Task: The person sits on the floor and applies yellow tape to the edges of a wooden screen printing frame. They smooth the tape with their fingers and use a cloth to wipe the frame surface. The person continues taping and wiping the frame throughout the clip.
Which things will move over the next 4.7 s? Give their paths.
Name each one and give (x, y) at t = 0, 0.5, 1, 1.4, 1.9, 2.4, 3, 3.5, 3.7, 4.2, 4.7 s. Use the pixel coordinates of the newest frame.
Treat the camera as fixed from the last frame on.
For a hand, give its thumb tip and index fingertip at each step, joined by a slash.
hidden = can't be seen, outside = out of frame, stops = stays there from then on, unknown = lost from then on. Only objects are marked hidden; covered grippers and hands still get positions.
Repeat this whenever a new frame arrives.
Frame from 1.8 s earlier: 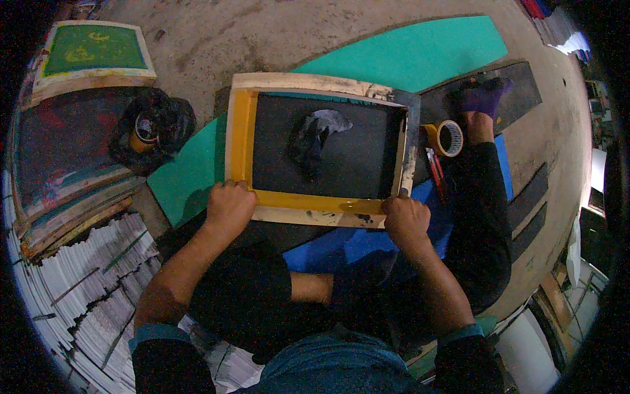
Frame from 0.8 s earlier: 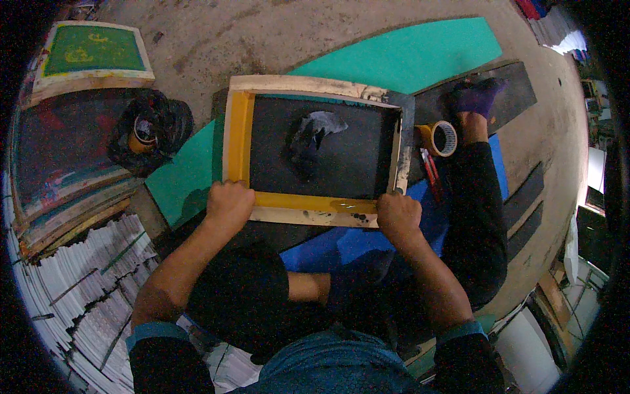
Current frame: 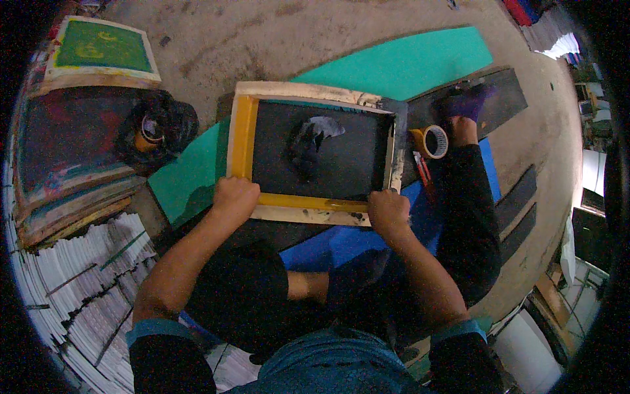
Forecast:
left hand: (247, 194)/(245, 196) (246, 191)/(246, 188) (298, 223)/(300, 197) (289, 224)/(290, 201) (271, 223)/(263, 197) (237, 173)/(229, 163) (242, 173)/(235, 162) (242, 171)/(231, 158) (278, 197)/(271, 174) (293, 221)/(292, 200) (328, 221)/(326, 201)
right hand: (377, 205)/(379, 207) (383, 203)/(386, 200) (352, 222)/(355, 199) (355, 225)/(356, 205) (349, 221)/(350, 198) (289, 223)/(291, 196) (256, 220)/(253, 193) (319, 227)/(322, 202) (323, 229)/(328, 206) (370, 216)/(376, 205) (359, 221)/(370, 205)

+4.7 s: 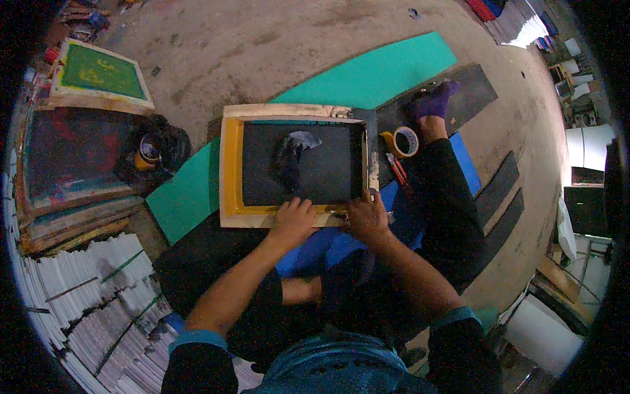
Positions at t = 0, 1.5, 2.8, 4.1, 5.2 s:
dark crumpled cloth: (293, 157) (253, 202) (311, 206) (262, 203) (338, 204)
left hand: (314, 229)/(311, 210) (232, 193)/(223, 181) (229, 193)/(219, 184) (225, 193)/(217, 185) (227, 189)/(219, 179)
right hand: (344, 226)/(353, 210) (263, 215)/(263, 213) (321, 217)/(330, 218) (242, 226)/(249, 220) (354, 222)/(355, 213)

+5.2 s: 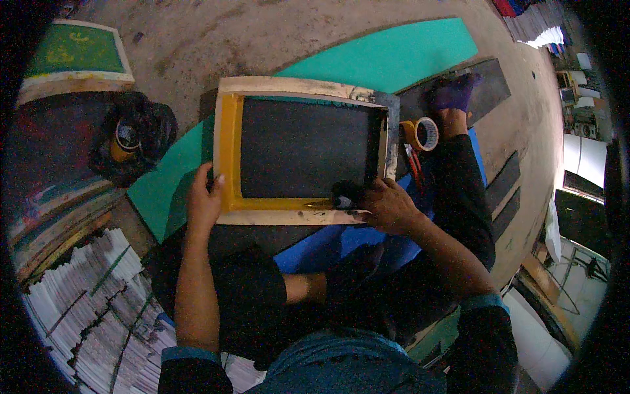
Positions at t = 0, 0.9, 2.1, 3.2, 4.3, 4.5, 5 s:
dark crumpled cloth: (349, 195) (356, 193) (383, 141) (240, 185) (332, 198) stops
roll of yellow tape: (421, 134) (421, 134) (421, 134) (421, 134) (421, 136) (415, 140) (436, 261)
left hand: (221, 176)/(211, 163) (220, 175)/(209, 163) (223, 174)/(211, 161) (229, 174)/(218, 162) (240, 191)/(224, 176) (271, 194)/(257, 176) (450, 220)/(436, 192)
right hand: (363, 214)/(364, 203) (366, 215)/(372, 199) (387, 154)/(384, 145) (254, 212)/(259, 206) (400, 125)/(405, 117) (418, 123)/(417, 122) (431, 212)/(425, 206)

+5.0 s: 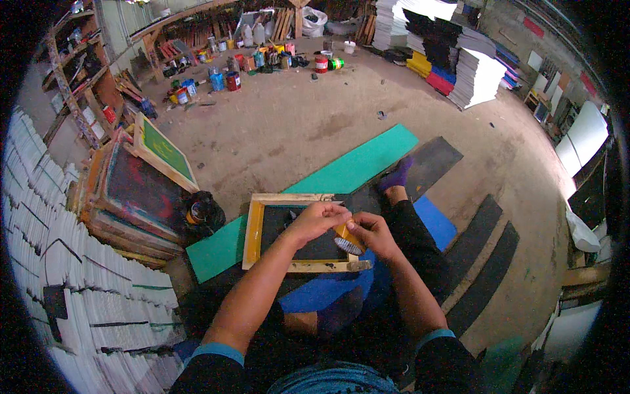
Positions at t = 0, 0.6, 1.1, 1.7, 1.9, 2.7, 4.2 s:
roll of yellow tape: (348, 239) (349, 246) (345, 244) (339, 239) (337, 237) (381, 262) (383, 265)
left hand: (349, 217)/(346, 213) (334, 231)/(330, 230) (329, 235)/(324, 225) (310, 230)/(307, 232) (301, 229)/(298, 231) (249, 265)/(248, 267) (251, 270)/(245, 270)
right hand: (349, 225)/(349, 227) (341, 235)/(344, 236) (337, 236)/(339, 233) (323, 257)/(335, 228) (325, 256)/(333, 224) (379, 273)/(383, 255) (381, 275)/(380, 265)

